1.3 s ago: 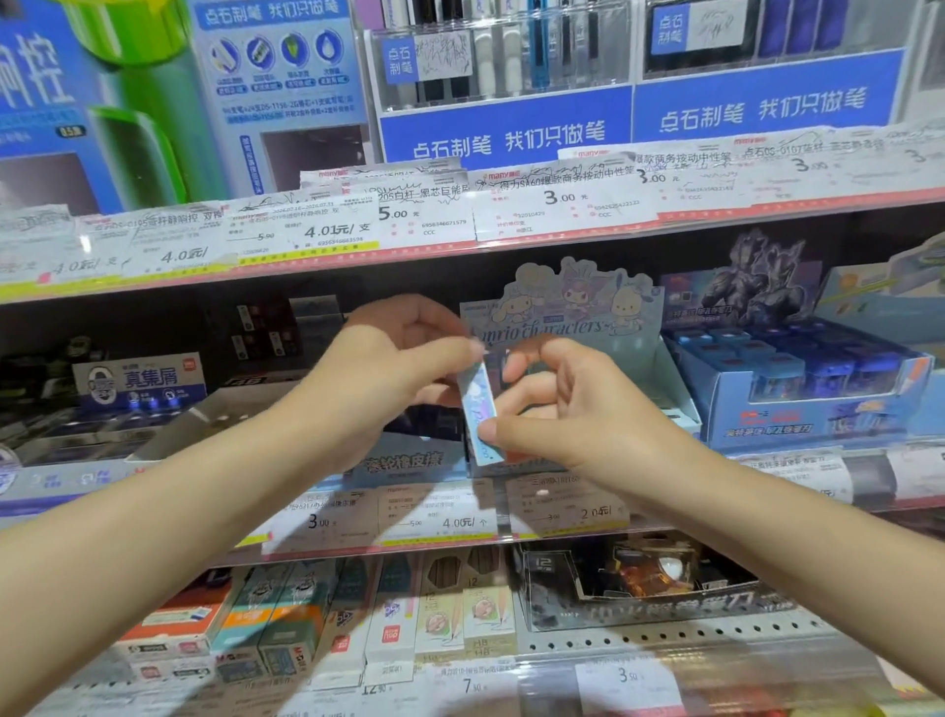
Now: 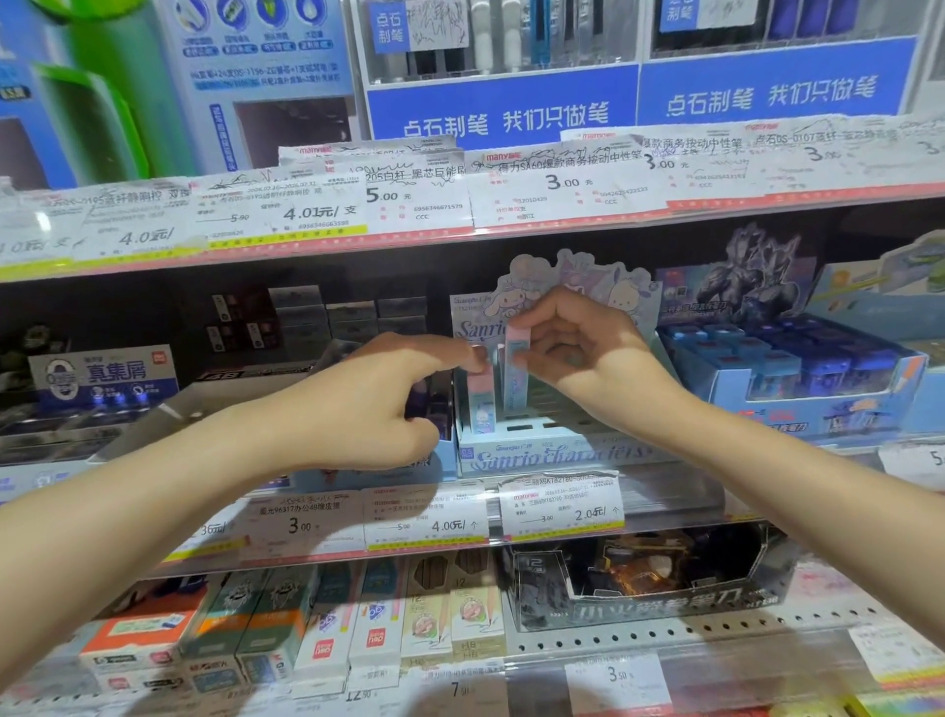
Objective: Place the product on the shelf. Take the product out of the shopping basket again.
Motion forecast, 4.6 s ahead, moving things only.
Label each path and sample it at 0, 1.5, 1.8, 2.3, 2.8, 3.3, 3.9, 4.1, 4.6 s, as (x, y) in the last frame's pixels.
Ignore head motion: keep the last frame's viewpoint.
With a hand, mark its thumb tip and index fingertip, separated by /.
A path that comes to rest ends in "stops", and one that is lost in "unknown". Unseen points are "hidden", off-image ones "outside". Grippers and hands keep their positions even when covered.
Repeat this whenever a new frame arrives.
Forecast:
blue eraser with pink tip: (515, 370) (532, 391) (532, 391) hidden hidden hidden hidden hidden hidden
left hand: (432, 418)/(499, 368) (642, 591)/(601, 577) outside outside outside outside outside outside outside
right hand: (513, 360)/(512, 339) (726, 526)/(705, 510) outside outside outside outside outside outside outside

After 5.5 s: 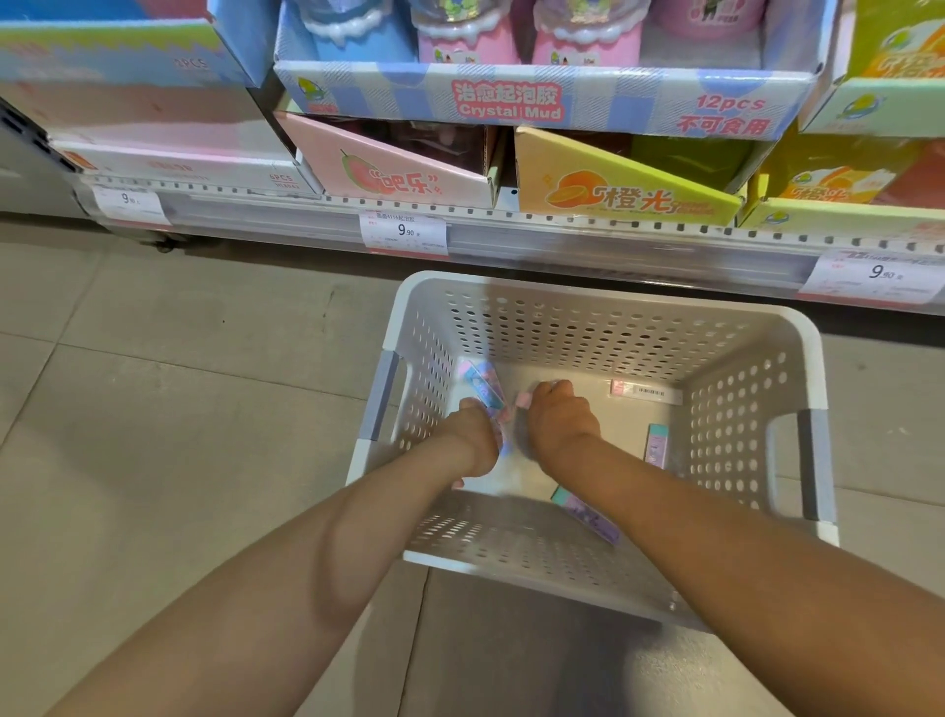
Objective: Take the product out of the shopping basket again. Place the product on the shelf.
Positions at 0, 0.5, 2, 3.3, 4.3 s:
bunch of pastel erasers: (490, 402) (487, 392) (420, 229) hidden hidden
left hand: (484, 439)/(469, 421) (505, 415)/(490, 425) (454, 312)/(491, 309) unknown
right hand: (542, 416)/(551, 386) (494, 388)/(507, 393) (526, 297)/(533, 308) unknown

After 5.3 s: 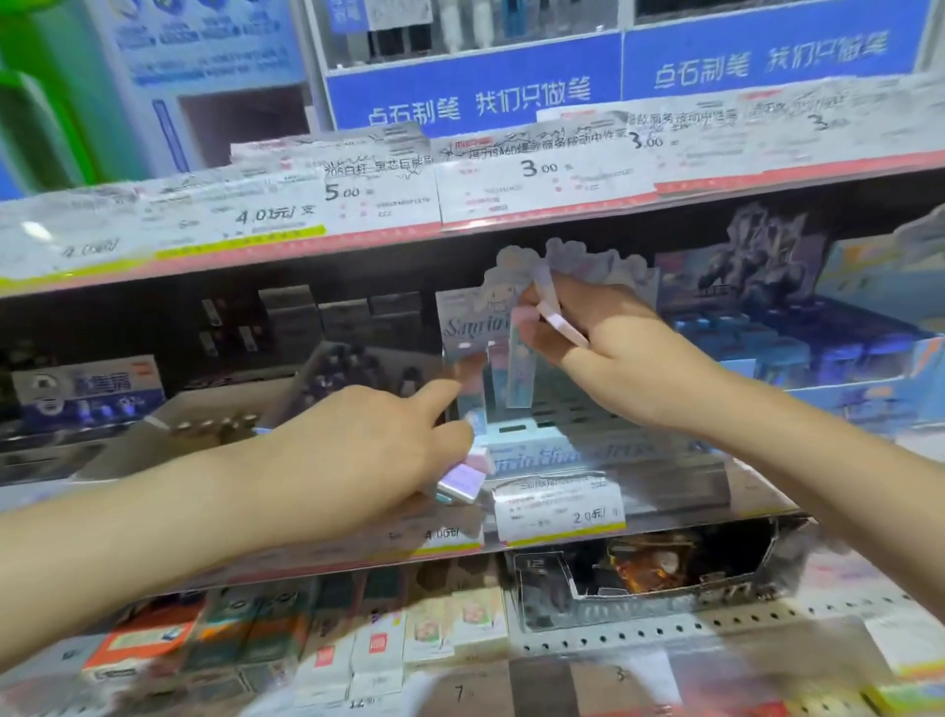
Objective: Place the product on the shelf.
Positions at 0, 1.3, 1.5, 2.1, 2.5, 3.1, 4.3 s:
blue eraser with pink tip: (521, 358) (505, 384) (506, 378) hidden hidden hidden hidden
pink eraser with purple tip: (546, 293) (535, 328) (557, 340) (525, 383) (507, 376) (512, 374) (508, 388)
blue eraser with pink tip: (564, 325) (560, 357) (593, 323) (561, 356) (587, 306) (569, 342) (564, 336)
bunch of pastel erasers: (465, 476) (463, 446) (473, 439) (467, 395) (448, 394) (421, 425) (414, 407)
left hand: (359, 472)/(416, 444) (436, 472)/(431, 453) (447, 456)/(464, 441) (555, 438)/(521, 449) (507, 427)/(486, 476) (432, 447)/(444, 395) (430, 427)/(484, 357)
right hand: (513, 319)/(525, 329) (506, 371)/(510, 373) (523, 357)/(532, 393) (483, 404)/(485, 426) (508, 344)/(499, 355) (511, 357)/(515, 336) (509, 363)/(516, 379)

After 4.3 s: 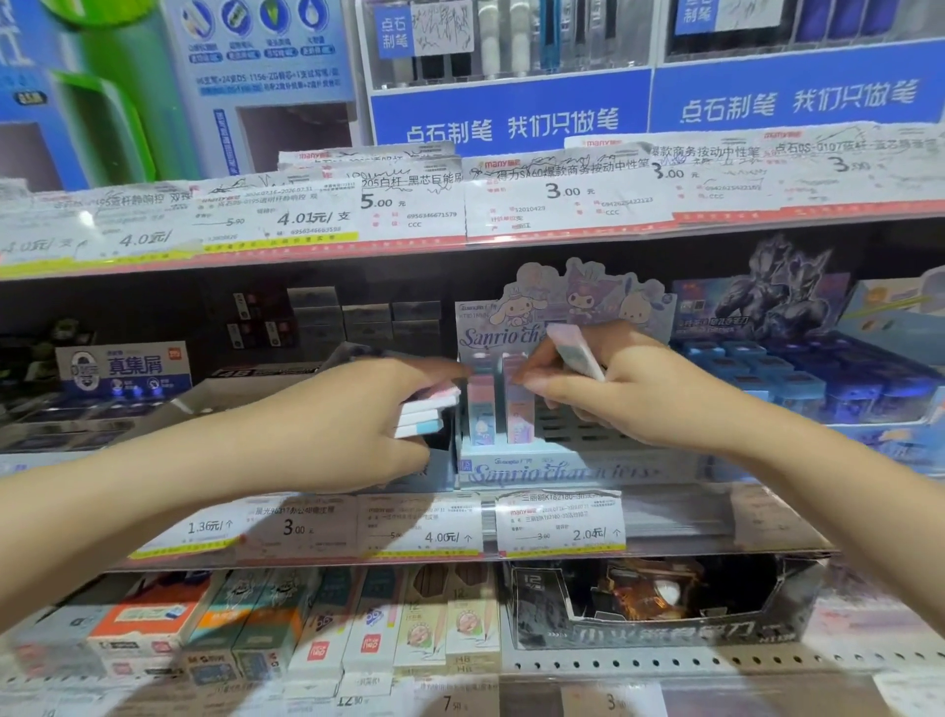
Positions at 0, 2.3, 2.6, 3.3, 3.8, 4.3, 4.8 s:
blue eraser with pink tip: (576, 353) (546, 374) (546, 374) (544, 379) hidden hidden hidden
pink eraser with purple tip: hidden hidden hidden hidden (578, 387) (547, 383) (557, 370)
bunch of pastel erasers: (425, 411) hidden (458, 387) (461, 384) (515, 351) (507, 349) (521, 390)
right hand: (521, 376)/(526, 392) (550, 352)/(534, 346) (563, 346)/(534, 344) (555, 357)/(525, 350) (567, 291)/(543, 308) (547, 304)/(528, 316) (519, 342)/(520, 374)

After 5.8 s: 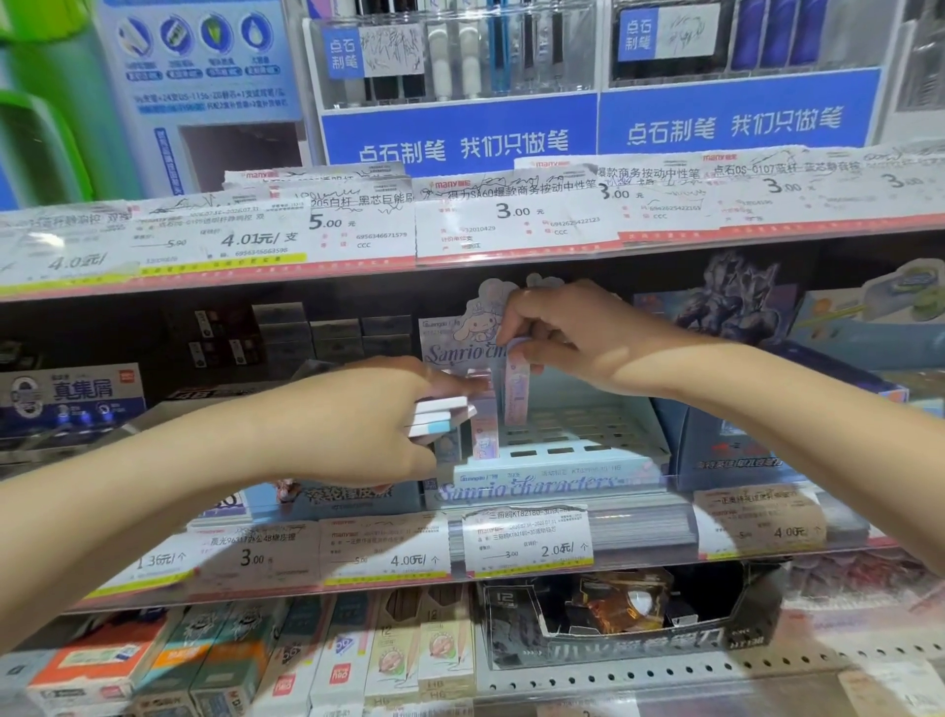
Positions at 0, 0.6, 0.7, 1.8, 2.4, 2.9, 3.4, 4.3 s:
pink eraser with purple tip: hidden hidden (459, 418) (474, 384) (515, 408) (522, 394) (533, 373) (516, 406)
purple eraser with teal tip: hidden hidden hidden hidden (421, 372) (430, 360) (444, 415) (446, 409)
bunch of pastel erasers: (436, 417) (438, 416) (437, 418) (441, 395) (430, 391) (433, 379) (433, 430) (433, 427)
left hand: (439, 442)/(509, 371) (446, 446)/(511, 371) (443, 448)/(511, 370) (470, 433)/(490, 429) (501, 449)/(483, 464) (522, 408)/(450, 433) (419, 425)/(448, 441) (421, 417)/(475, 429)
right hand: (506, 348)/(498, 348) (523, 358)/(506, 347) (521, 361)/(508, 358) (535, 353)/(500, 347) (546, 400)/(542, 380) (530, 402)/(487, 372) (520, 359)/(530, 327) (569, 379)/(498, 382)

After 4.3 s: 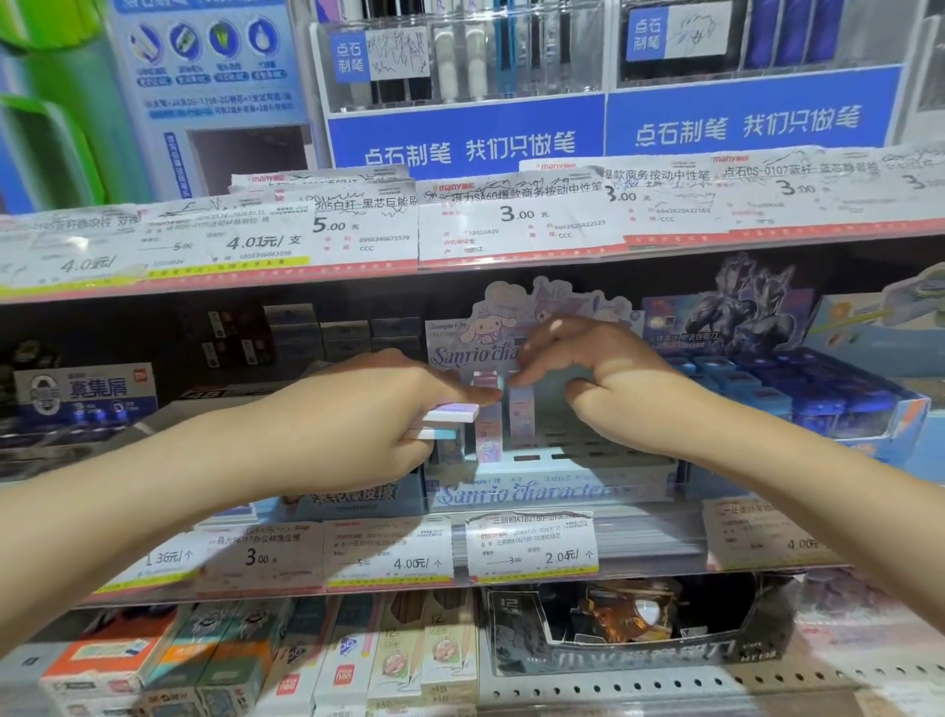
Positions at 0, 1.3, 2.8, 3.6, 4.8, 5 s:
purple eraser with teal tip: (450, 412) (520, 406) (524, 414) hidden hidden hidden
pink eraser with purple tip: hidden hidden (442, 417) (460, 412) (528, 443) (550, 422)
bunch of pastel erasers: (437, 430) (402, 362) (434, 427) (467, 425) (470, 412) (441, 401)
left hand: (425, 420)/(479, 433) (478, 408)/(477, 427) (429, 417)/(509, 387) (495, 461)/(495, 484) (516, 427)/(504, 468) (486, 419)/(495, 412)
right hand: (576, 383)/(503, 385) (552, 435)/(549, 424) (557, 377)/(508, 381) (482, 410)/(456, 394) (512, 455)/(486, 413) (526, 421)/(482, 367)

